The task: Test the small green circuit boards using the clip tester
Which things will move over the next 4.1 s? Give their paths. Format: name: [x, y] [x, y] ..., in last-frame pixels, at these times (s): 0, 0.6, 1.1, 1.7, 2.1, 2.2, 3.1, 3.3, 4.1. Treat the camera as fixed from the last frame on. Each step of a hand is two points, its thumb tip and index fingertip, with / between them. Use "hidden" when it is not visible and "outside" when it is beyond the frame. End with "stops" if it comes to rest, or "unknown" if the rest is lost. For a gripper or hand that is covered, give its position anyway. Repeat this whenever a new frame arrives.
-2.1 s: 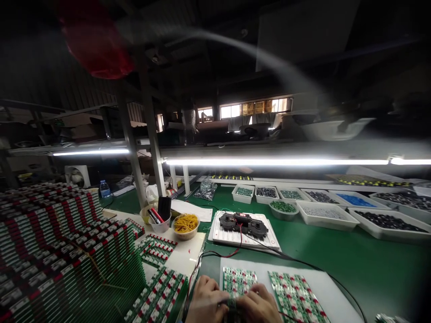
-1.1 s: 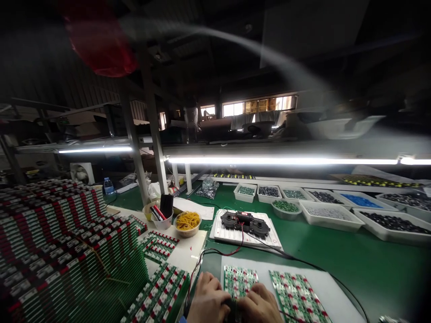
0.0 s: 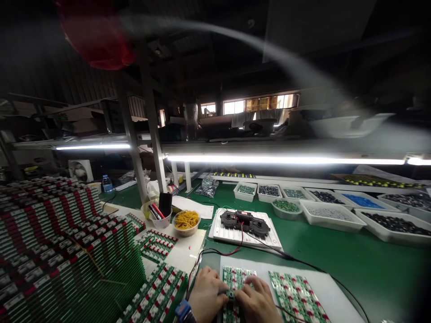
small green clip tester with wires: [232, 294] [233, 288] [231, 286] [232, 287] [231, 273] [231, 274] [231, 274] [231, 271] [230, 269]
left hand: [224, 297]/[230, 294] [224, 283]/[231, 279] [228, 286]/[232, 282] [225, 286]/[230, 282] [226, 274]/[231, 269] [226, 276]/[231, 271] [226, 278]/[230, 272] [227, 272]/[230, 268] [228, 270]/[231, 266]
right hand: [243, 296]/[239, 300] [244, 282]/[237, 285] [244, 288]/[235, 287] [242, 285]/[238, 290] [242, 274]/[235, 276] [242, 277]/[235, 278] [241, 279]/[237, 281] [244, 272]/[236, 275] [240, 273]/[236, 275]

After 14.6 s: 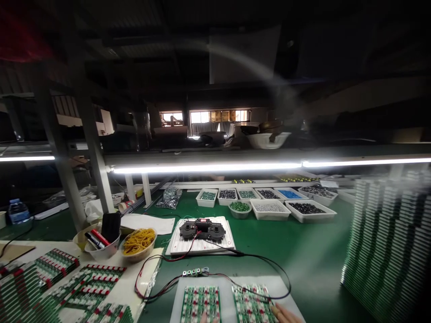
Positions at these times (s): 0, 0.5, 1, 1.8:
small green clip tester with wires: [198, 271] [200, 271] [217, 251] [257, 281]

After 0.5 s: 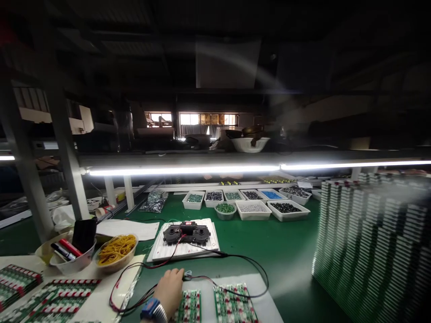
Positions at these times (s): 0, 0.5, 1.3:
small green clip tester with wires: [184, 275] [201, 253] [239, 281]
left hand: [176, 282]/[183, 270] [197, 260]/[203, 257] [234, 289]/[240, 278]

